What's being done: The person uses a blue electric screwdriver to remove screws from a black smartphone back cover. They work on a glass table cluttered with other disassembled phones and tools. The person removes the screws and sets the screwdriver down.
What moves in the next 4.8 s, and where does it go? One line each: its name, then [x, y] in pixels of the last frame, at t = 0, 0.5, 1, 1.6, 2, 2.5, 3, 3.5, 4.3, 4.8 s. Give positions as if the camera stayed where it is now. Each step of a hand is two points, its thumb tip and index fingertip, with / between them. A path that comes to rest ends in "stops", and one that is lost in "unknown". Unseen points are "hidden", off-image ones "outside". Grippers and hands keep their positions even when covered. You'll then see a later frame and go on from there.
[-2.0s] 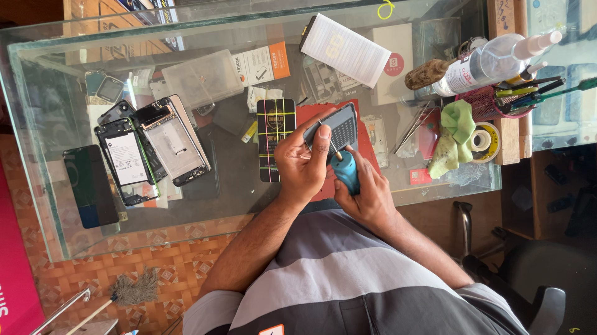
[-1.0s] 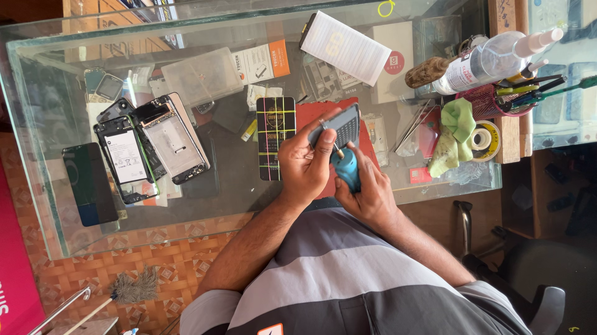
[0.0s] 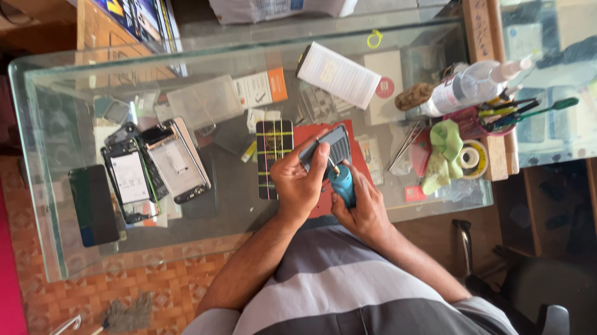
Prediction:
dark grey phone back cover: [331, 149] [331, 146] [330, 146] [330, 151] [331, 151] [332, 151] [333, 156] [333, 155] [312, 148] [324, 160]
blue electric screwdriver: [342, 184] [343, 184] [344, 184] [346, 182] [348, 182] [347, 181] [344, 184] [344, 181] [384, 179] [368, 179]
left hand: [324, 149]/[323, 131] [324, 148]/[323, 130] [325, 148]/[323, 130] [326, 148]/[326, 138] [328, 147]/[324, 140] [328, 147]/[320, 148] [333, 148]/[323, 140] [333, 146]/[334, 126] [285, 109]/[294, 104] [324, 145]/[315, 122]
right hand: [336, 195]/[350, 162] [337, 193]/[349, 159] [337, 194]/[350, 159] [338, 191]/[352, 159] [340, 190]/[354, 158] [340, 191]/[357, 158] [338, 194]/[350, 161] [338, 194]/[350, 164] [392, 181]/[371, 156] [363, 177]/[358, 163]

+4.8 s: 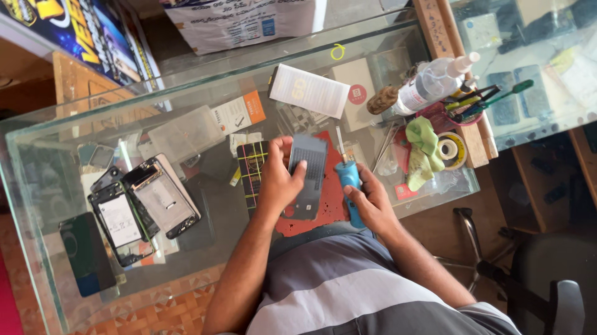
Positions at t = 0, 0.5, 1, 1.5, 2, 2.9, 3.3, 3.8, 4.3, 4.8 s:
blue electric screwdriver: [351, 188] [350, 207] [352, 221] [350, 219] [346, 217] [287, 237] [301, 227] [290, 237] [307, 239] [305, 260]
metal tweezers: [386, 147] [386, 147] [386, 147] [386, 147] [386, 147] [379, 156] [328, 203] [330, 208] [331, 213] [337, 215]
left hand: [304, 162]/[291, 141] [312, 188]/[323, 173] [306, 203]/[296, 203] [300, 196]/[291, 196] [291, 192]/[285, 193] [305, 191]/[312, 204] [311, 220]/[308, 231] [299, 227]/[297, 242] [313, 237]/[308, 255] [313, 241]/[311, 260]
right hand: [346, 188]/[340, 174] [340, 214]/[337, 200] [341, 227]/[337, 218] [335, 222]/[335, 213] [332, 222]/[332, 209] [374, 159]/[379, 156] [334, 209]/[331, 211] [339, 215]/[332, 208] [338, 219]/[343, 226] [347, 221]/[350, 228]

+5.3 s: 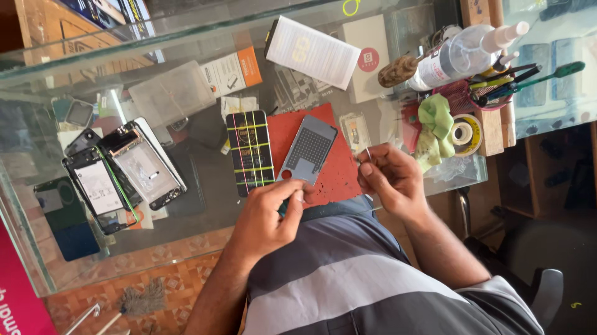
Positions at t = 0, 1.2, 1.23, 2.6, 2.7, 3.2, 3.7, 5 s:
dark grey phone back cover: [308, 153] [308, 153] [308, 153] [308, 153] [308, 153] [308, 153] [316, 142] [283, 151]
blue electric screwdriver: [284, 207] [268, 224] [268, 225] [311, 222] [309, 222] [280, 210] [331, 176] [354, 186]
metal tweezers: [369, 158] [392, 133] stops
left hand: [300, 196]/[307, 191] [330, 185]/[330, 168] [331, 186]/[331, 169] [333, 211]/[334, 205] [331, 213]/[331, 208] [304, 202]/[306, 196] [311, 152]/[317, 139] [298, 172]/[252, 108]
right hand: [368, 168]/[362, 160] [366, 157]/[367, 153] [367, 157]/[368, 153] [359, 203]/[363, 188] [358, 205]/[361, 189] [391, 178]/[394, 172] [325, 193]/[318, 168] [349, 199]/[352, 173]

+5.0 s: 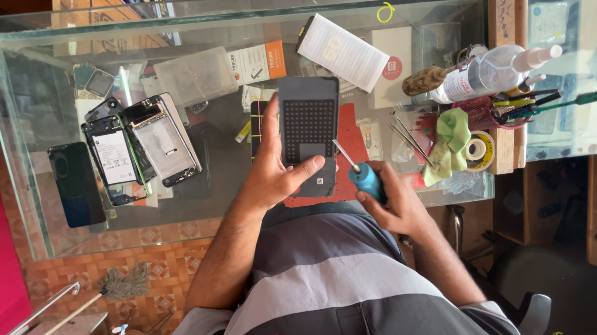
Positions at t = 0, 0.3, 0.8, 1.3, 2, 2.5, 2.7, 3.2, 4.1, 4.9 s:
dark grey phone back cover: [308, 136] [342, 152] [333, 117] [319, 109] [314, 108] [314, 109] [313, 107] [303, 91] [313, 125] [316, 169]
blue electric screwdriver: [368, 182] [397, 155] [391, 144] [350, 190] [344, 192] [346, 191] [345, 190] [344, 195] [391, 137] [386, 147]
metal tweezers: [411, 139] [411, 139] [411, 139] [411, 139] [411, 139] [411, 139] [411, 139] [411, 139] hidden [401, 121]
left hand: [320, 158]/[284, 89] [328, 173]/[330, 116] [318, 140]/[323, 129] [318, 147]/[319, 123] [308, 150]/[310, 143] [305, 150]/[308, 144] [305, 149]/[308, 135] [299, 132]/[304, 110] [303, 151]/[291, 136] [294, 167]/[284, 167]
right hand: [361, 195]/[367, 169] [381, 153]/[387, 144] [389, 139]/[389, 129] [347, 202]/[352, 168] [341, 207]/[344, 176] [342, 202]/[348, 173] [341, 202]/[347, 172] [344, 195]/[325, 183] [385, 147]/[397, 118] [405, 130]/[408, 126]

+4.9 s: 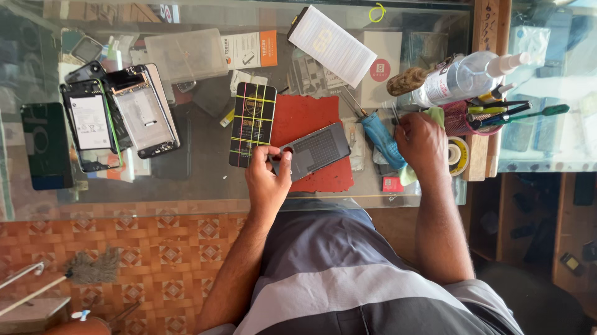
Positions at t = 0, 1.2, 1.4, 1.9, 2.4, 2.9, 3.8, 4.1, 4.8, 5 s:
dark grey phone back cover: [312, 153] [316, 160] [309, 158] [316, 145] [302, 144] [287, 128] [304, 146] [298, 157] [288, 95] [293, 97]
blue electric screwdriver: [382, 140] [382, 140] [382, 140] [385, 135] [385, 125] [344, 170] [360, 152] [359, 145] [327, 186] [333, 185]
metal tweezers: [397, 117] [345, 152] [341, 152] [397, 106] [399, 113] [400, 120] stops
black phone wrapped in yellow rubber bands: [253, 126] [217, 119] [214, 115] [222, 126] stops
left hand: [290, 152]/[279, 151] [242, 120]/[201, 93] [250, 118]/[209, 96] [327, 163]/[299, 126] [312, 140]/[303, 119] [299, 122]/[303, 107] [294, 152]/[304, 120] [289, 157]/[304, 126] [284, 133]/[287, 116] [289, 139]/[289, 109]
right hand: [400, 127]/[404, 123] [325, 156]/[341, 137] [327, 147]/[337, 133] [381, 142]/[395, 114] [382, 137]/[395, 114] [342, 182]/[347, 153] [342, 144]/[346, 141] [337, 139]/[350, 126] [324, 199]/[331, 162] [330, 199]/[335, 161]

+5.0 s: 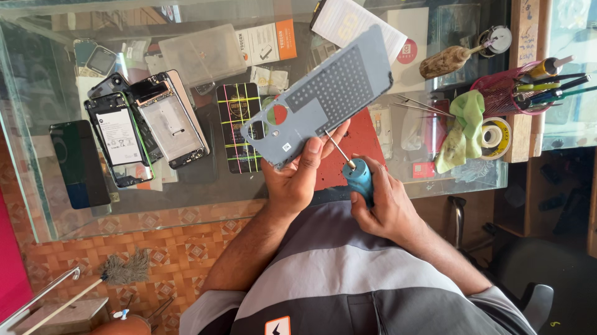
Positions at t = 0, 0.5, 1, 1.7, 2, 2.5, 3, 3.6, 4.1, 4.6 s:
dark grey phone back cover: [319, 97] [319, 104] [323, 103] [315, 107] [361, 125] [347, 178] [330, 152] stops
blue electric screwdriver: [359, 181] [351, 186] [355, 184] [406, 166] [439, 128] [375, 132] [361, 169] [358, 169] stops
left hand: [316, 140]/[315, 109] [317, 144]/[320, 115] [316, 145]/[320, 118] [302, 147]/[297, 122] [328, 162]/[339, 142] [346, 130]/[353, 113] [341, 132]/[342, 108] [335, 129]/[334, 110] stops
right hand: [357, 195]/[360, 157] [347, 199]/[355, 167] [348, 198]/[359, 165] [389, 170]/[393, 147] [408, 121]/[427, 102] [361, 142]/[379, 108] [355, 182]/[369, 145] [349, 180]/[364, 148] [349, 180]/[367, 141] [348, 180]/[367, 140]

